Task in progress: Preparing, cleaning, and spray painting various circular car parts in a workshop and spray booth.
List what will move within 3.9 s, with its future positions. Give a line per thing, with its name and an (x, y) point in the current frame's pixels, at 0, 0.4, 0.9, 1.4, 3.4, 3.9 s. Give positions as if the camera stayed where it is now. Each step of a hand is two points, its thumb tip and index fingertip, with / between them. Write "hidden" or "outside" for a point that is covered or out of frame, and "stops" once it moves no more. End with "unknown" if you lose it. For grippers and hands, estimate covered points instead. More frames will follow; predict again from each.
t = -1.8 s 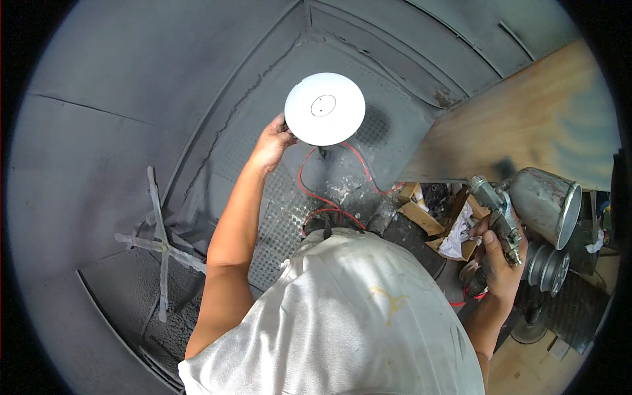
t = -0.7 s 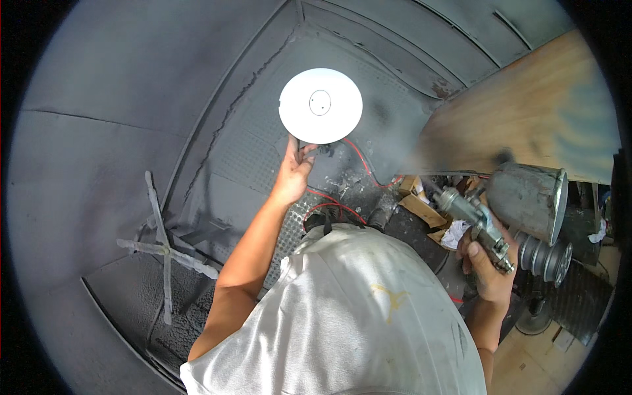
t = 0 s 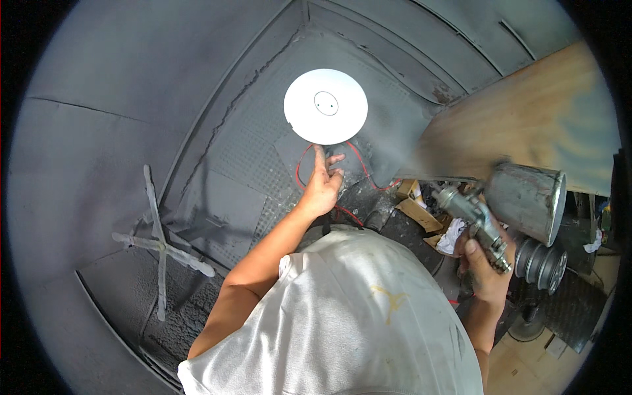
metal spray gun with paint cup: (489, 217) (471, 222) (483, 232) (492, 232) (502, 218) (458, 240)
left hand: (338, 171)/(311, 140) (338, 178)/(319, 146) (361, 229)/(367, 231) (359, 232)/(365, 234) (349, 173)/(346, 146) (378, 235)/(386, 239)
right hand: (468, 243)/(471, 205) (447, 251)/(450, 214) (462, 256)/(466, 222) (463, 252)/(474, 217) (473, 238)/(480, 203) (439, 274)/(440, 232)

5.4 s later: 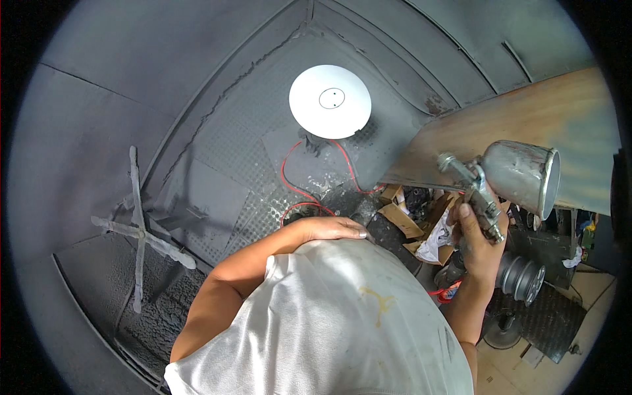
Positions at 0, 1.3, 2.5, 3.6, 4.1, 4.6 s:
metal spray gun with paint cup: (490, 190) (487, 200) (476, 221) (480, 218) (506, 198) (458, 242)
left hand: (364, 234)/(371, 242) (306, 156)/(303, 125) (309, 163)/(308, 127) (322, 175)/(321, 136) (362, 217)/(370, 203) (361, 234)/(367, 238)
right hand: (461, 206)/(468, 176) (468, 211)/(469, 189) (456, 240)/(459, 208) (465, 237)/(465, 205) (486, 212)/(490, 185) (437, 272)/(439, 236)

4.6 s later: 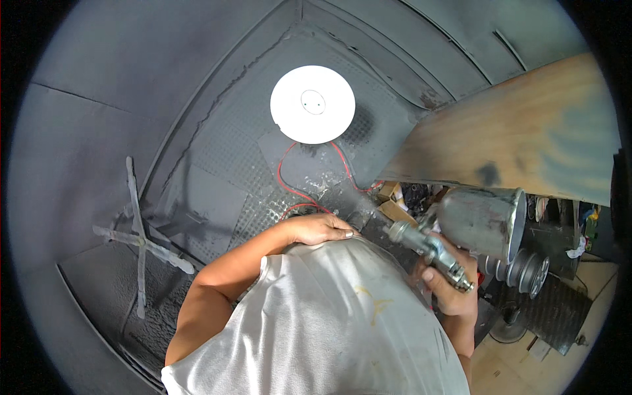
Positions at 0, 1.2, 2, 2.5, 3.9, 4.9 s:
metal spray gun with paint cup: (448, 242) (492, 202) (480, 210) (456, 179) (441, 236) (462, 169)
left hand: (352, 235)/(359, 238) (330, 192)/(329, 203) (328, 197)/(331, 200) (324, 193)/(327, 196) (326, 197)/(324, 209) (300, 153)/(302, 148)
right hand: (426, 274)/(428, 236) (462, 217)/(470, 190) (450, 234)/(457, 200) (428, 210)/(435, 170) (421, 265)/(418, 231) (433, 193)/(438, 159)

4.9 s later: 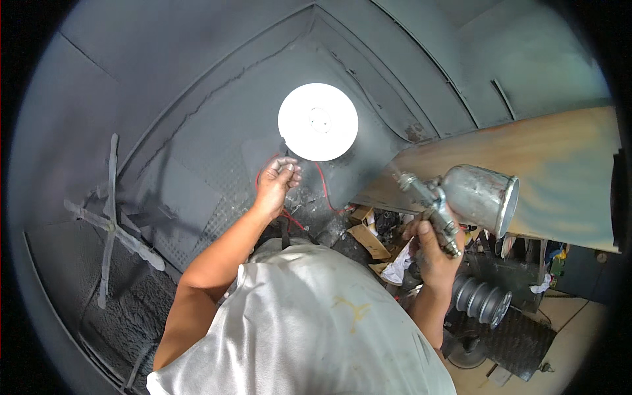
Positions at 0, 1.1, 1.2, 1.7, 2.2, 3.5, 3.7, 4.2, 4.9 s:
round white wheel cap: (318, 121) (311, 127) (312, 126) (317, 124) (378, 178) (436, 345) (442, 354) (447, 363) (440, 385)
metal spray gun with paint cup: (448, 205) (409, 247) (408, 247) (394, 250) (386, 279) (375, 380) (385, 386) (398, 393) outside
left hand: (292, 167)/(295, 162) (272, 145)/(280, 140) (271, 143)/(281, 139) (277, 135)/(283, 126) (334, 166)/(351, 150) (442, 333)/(440, 334) (445, 340)/(444, 340) (448, 352)/(448, 352) (445, 379)/(444, 378)
right hand: (421, 224)/(427, 194) (390, 253)/(395, 241) (390, 253)/(393, 241) (374, 258)/(381, 243) (369, 284)/(377, 272) (374, 374)/(374, 374) (385, 379)/(385, 378) (397, 389)/(399, 388) outside

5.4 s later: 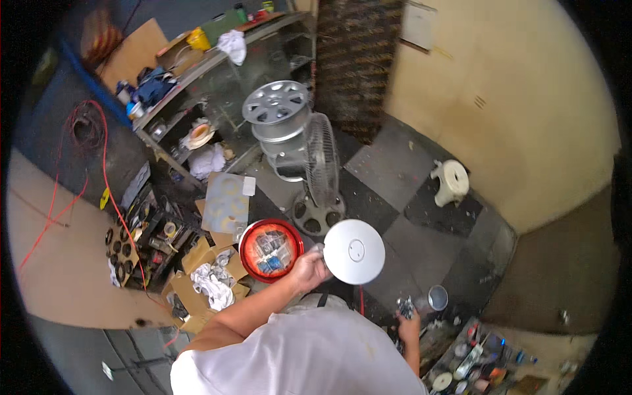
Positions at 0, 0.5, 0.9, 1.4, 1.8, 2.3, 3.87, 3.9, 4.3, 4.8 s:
round white wheel cap: (354, 252) (370, 151) (376, 112) (384, 98) (404, 102) (412, 196) (363, 375) (358, 380) outside outside
metal spray gun with paint cup: (416, 305) (434, 191) (434, 154) (427, 113) (436, 121) (427, 152) (303, 281) (298, 286) (246, 344) outside
left hand: (324, 251)/(333, 243) (344, 161)/(348, 153) (357, 125)/(358, 122) (374, 117)/(374, 114) (395, 120)/(392, 114) (423, 232)/(405, 223) (396, 374)/(384, 383) (392, 379)/(379, 388) outside outside
right hand: (399, 314)/(403, 304) (428, 215)/(428, 207) (434, 173)/(432, 168) (428, 133)/(421, 129) (433, 140)/(426, 136) (429, 169)/(418, 167) (319, 271)/(313, 281) (315, 274)/(309, 284) (265, 330)/(259, 334) outside

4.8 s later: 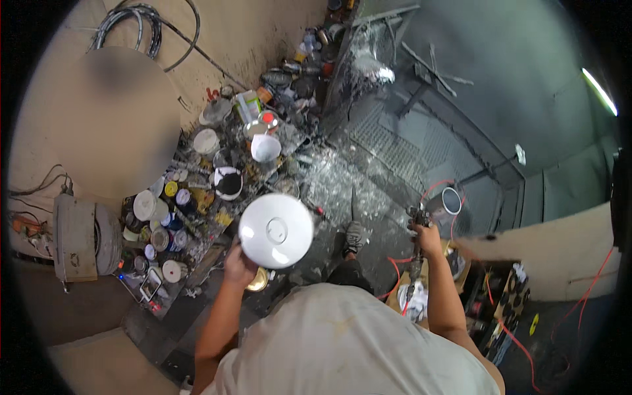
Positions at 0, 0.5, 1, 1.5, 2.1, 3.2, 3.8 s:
round white wheel cap: (276, 231) (276, 253) (305, 286) (284, 267) (257, 238) (387, 305) outside
metal spray gun with paint cup: (430, 210) (408, 58) (376, 35) (367, 44) (378, 34) hidden hidden
left hand: (242, 242)/(251, 229) (270, 281)/(263, 267) (312, 314)/(302, 301) (295, 304)/(287, 290) (256, 272)/(254, 257) (375, 295)/(379, 291) outside
right hand: (415, 226)/(415, 219) (389, 62)/(387, 64) (370, 27)/(362, 32) (351, 51)/(362, 53) (365, 108)/(377, 93) (321, 369)/(315, 370) (266, 393)/(263, 390)

